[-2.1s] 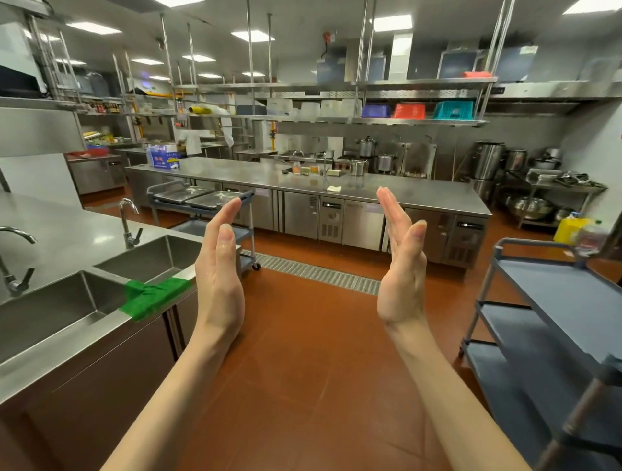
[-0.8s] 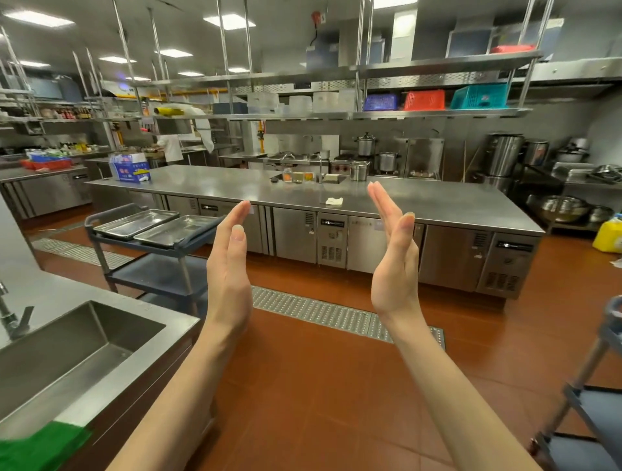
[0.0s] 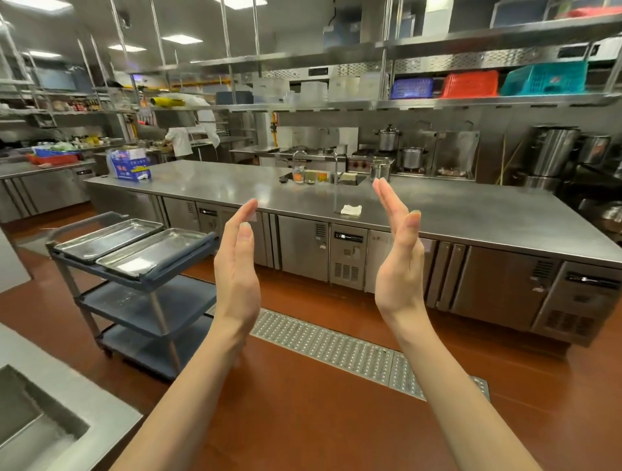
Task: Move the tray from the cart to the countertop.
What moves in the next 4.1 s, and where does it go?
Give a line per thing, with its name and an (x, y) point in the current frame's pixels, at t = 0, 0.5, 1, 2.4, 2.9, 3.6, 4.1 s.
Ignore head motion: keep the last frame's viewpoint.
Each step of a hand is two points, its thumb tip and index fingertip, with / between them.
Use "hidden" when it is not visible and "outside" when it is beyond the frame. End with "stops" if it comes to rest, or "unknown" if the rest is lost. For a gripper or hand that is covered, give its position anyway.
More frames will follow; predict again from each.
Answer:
left hand: (244, 226)/(253, 201) (276, 187)/(278, 175) (263, 166)/(264, 159) (245, 147)/(243, 145) (222, 147)/(220, 144) (192, 146)/(189, 143) (173, 147)/(168, 145)
right hand: (410, 217)/(380, 188) (366, 178)/(350, 165) (322, 160)/(312, 153) (275, 140)/(267, 138) (247, 139)/(240, 138) (214, 138)/(206, 138) (192, 140)/(184, 138)

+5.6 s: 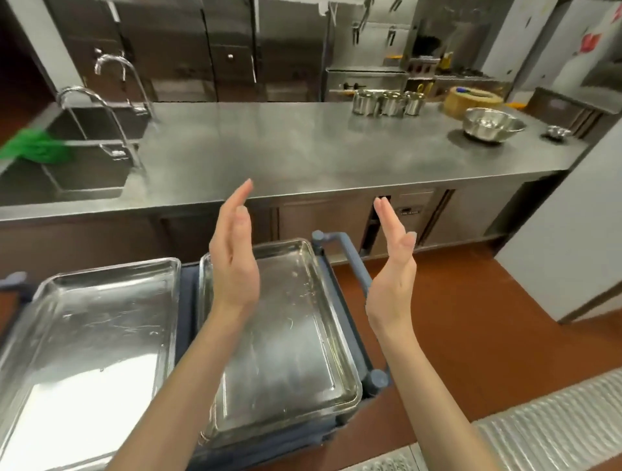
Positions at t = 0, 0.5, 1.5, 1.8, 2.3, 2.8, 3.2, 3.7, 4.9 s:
stainless steel tray: (277, 335) (277, 335) (270, 329) (271, 329) (276, 322) (297, 304) (369, 309) (548, 414) hidden
left hand: (238, 210)/(249, 186) (222, 301)/(225, 283) (207, 401)/(196, 397) (201, 397)/(197, 406) (200, 374)/(206, 402) (214, 350)/(214, 386) (276, 325)/(265, 358) (404, 363)/(382, 392) outside
right hand: (407, 234)/(381, 204) (356, 297)/(347, 280) (341, 361)/(347, 349) (346, 358)/(350, 351) (350, 327)/(357, 352) (378, 322)/(378, 358) (466, 367)/(452, 408) outside unknown

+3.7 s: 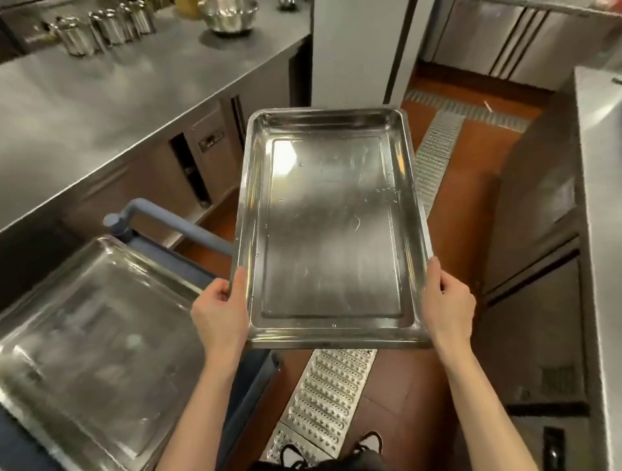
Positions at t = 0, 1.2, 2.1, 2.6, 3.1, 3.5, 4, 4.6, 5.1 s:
stainless steel tray: (331, 225) outside outside outside outside outside outside stops
left hand: (242, 270)/(237, 307) (594, 318)/(557, 336) outside outside outside outside outside outside outside
right hand: (437, 258)/(434, 299) outside outside outside outside outside outside unknown

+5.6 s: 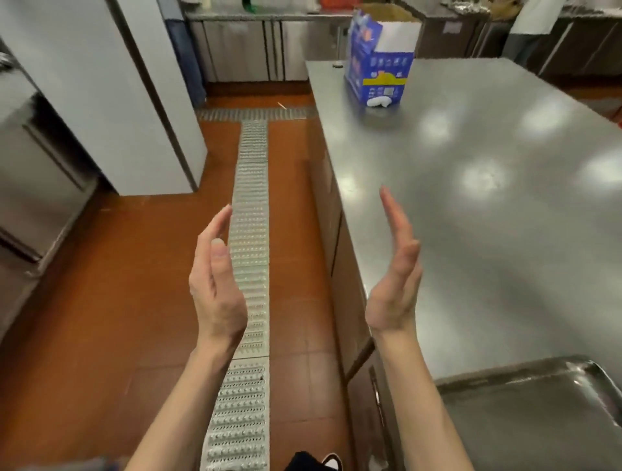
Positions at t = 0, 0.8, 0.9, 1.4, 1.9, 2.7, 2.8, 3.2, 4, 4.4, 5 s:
left hand: (212, 239)/(228, 211) outside outside outside unknown
right hand: (411, 233)/(378, 193) outside outside outside outside outside outside outside outside outside outside

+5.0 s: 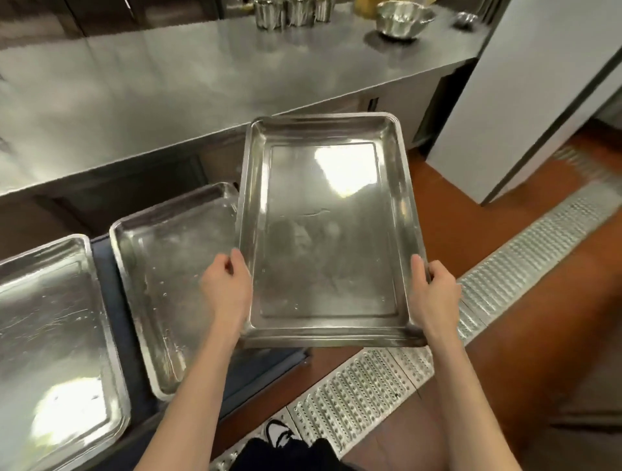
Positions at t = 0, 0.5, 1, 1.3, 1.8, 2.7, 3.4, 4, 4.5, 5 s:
stainless steel tray: (328, 229) (501, 284) outside outside outside outside outside outside outside outside
left hand: (232, 250)/(239, 277) (372, 269)/(382, 292) (544, 325)/(538, 355) outside outside outside outside outside outside outside
right hand: (417, 255)/(418, 283) (612, 362)/(609, 403) outside outside outside unknown

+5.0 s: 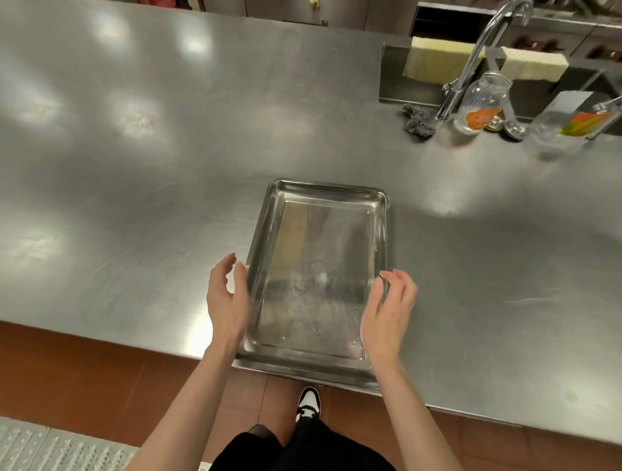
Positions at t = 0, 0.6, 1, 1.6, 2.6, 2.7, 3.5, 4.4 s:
left hand: (239, 264)/(235, 254) outside/(14, 268) outside unknown
right hand: (380, 281)/(380, 274) (222, 231)/(209, 193) outside unknown

